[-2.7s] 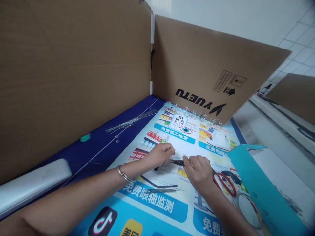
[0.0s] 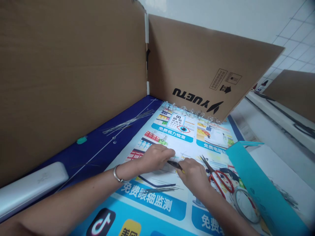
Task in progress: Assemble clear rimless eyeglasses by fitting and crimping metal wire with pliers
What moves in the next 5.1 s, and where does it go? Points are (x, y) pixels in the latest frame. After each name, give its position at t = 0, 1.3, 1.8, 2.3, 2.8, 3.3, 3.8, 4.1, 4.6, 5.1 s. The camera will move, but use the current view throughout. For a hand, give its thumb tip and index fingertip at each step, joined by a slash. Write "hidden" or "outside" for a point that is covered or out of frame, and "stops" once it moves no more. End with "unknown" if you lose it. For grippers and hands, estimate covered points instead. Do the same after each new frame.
yellow-handled pliers: (177, 166) (181, 162) (182, 158) stops
left hand: (168, 156)/(172, 156) (171, 151)/(172, 153) (161, 148)/(158, 147) (164, 151)/(163, 152) (166, 153)/(169, 152) (168, 156)/(169, 155) (166, 156)/(167, 155) (168, 155)/(167, 155) (169, 155)/(170, 155) (169, 155)/(169, 157)
right hand: (179, 169)/(180, 168) (178, 163)/(179, 163) (181, 160)/(181, 161) (182, 160)/(182, 159) (182, 159)/(182, 158) (182, 160)/(182, 158) (183, 159)/(183, 158) (182, 160)/(182, 159) stops

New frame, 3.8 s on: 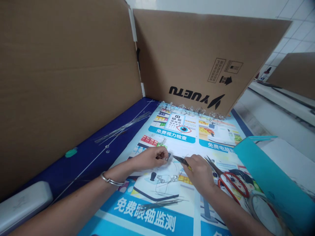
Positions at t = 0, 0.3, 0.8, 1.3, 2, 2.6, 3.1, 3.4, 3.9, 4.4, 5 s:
yellow-handled pliers: (184, 162) (184, 163) (184, 162) (184, 163) (184, 162) (180, 167) stops
right hand: (185, 163)/(185, 162) (184, 164)/(185, 163) (184, 165)/(184, 164) (183, 165)/(184, 165) (184, 165)/(185, 164) (183, 169)/(182, 167) (183, 168)/(184, 168) (184, 168)/(184, 168) (184, 168)/(185, 168) (186, 167)/(185, 166) (184, 168)/(185, 169)

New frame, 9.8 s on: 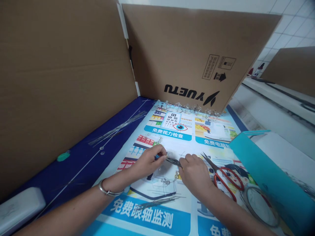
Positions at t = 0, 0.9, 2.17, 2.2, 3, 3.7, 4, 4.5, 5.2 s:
left hand: (165, 156)/(165, 158) (165, 157)/(166, 159) (163, 160)/(165, 165) (163, 160)/(165, 164) (165, 158)/(165, 163) stops

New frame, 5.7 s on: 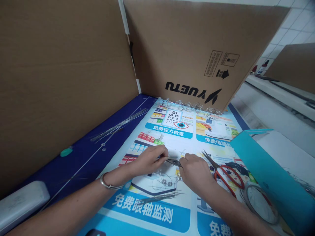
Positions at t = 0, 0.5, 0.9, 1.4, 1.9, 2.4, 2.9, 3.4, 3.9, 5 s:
right hand: (183, 166)/(183, 167) (184, 167)/(184, 167) (184, 167)/(184, 167) (184, 166)/(184, 166) (187, 167)/(185, 167) (188, 170)/(185, 169) (188, 172)/(185, 170) (188, 171)/(185, 171) (188, 172)/(184, 172) (185, 168)/(184, 167)

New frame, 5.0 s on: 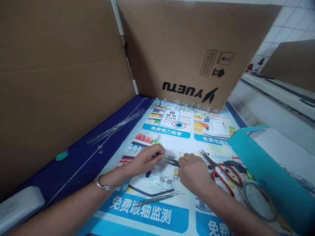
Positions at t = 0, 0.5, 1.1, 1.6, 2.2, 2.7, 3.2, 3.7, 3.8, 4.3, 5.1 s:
yellow-handled pliers: (177, 164) (177, 160) (180, 158) (177, 166) (178, 163) (182, 155) (176, 159) (178, 158) (179, 158) (181, 154) (177, 157)
thin wire assembly with clear pieces: (164, 173) (163, 169) (163, 169) (162, 169) (161, 168) (164, 172) (162, 175) (162, 171) (162, 171) (166, 173) (166, 171)
left hand: (162, 155)/(163, 158) (162, 153)/(162, 156) (161, 148)/(160, 151) (161, 147)/(159, 148) (160, 144)/(158, 146) (168, 155)/(165, 157) (170, 162)/(167, 162) (165, 149)/(163, 152) (164, 149)/(163, 150) (163, 156)/(165, 156) (168, 156)/(168, 161)
right hand: (182, 167)/(181, 167) (180, 163)/(180, 163) (177, 161)/(179, 163) (172, 170)/(174, 167) (174, 167)/(175, 164) (177, 159)/(177, 160) (173, 163)/(178, 167) (175, 162)/(182, 167) (175, 161)/(182, 166) (176, 157)/(178, 161) (171, 161)/(173, 164)

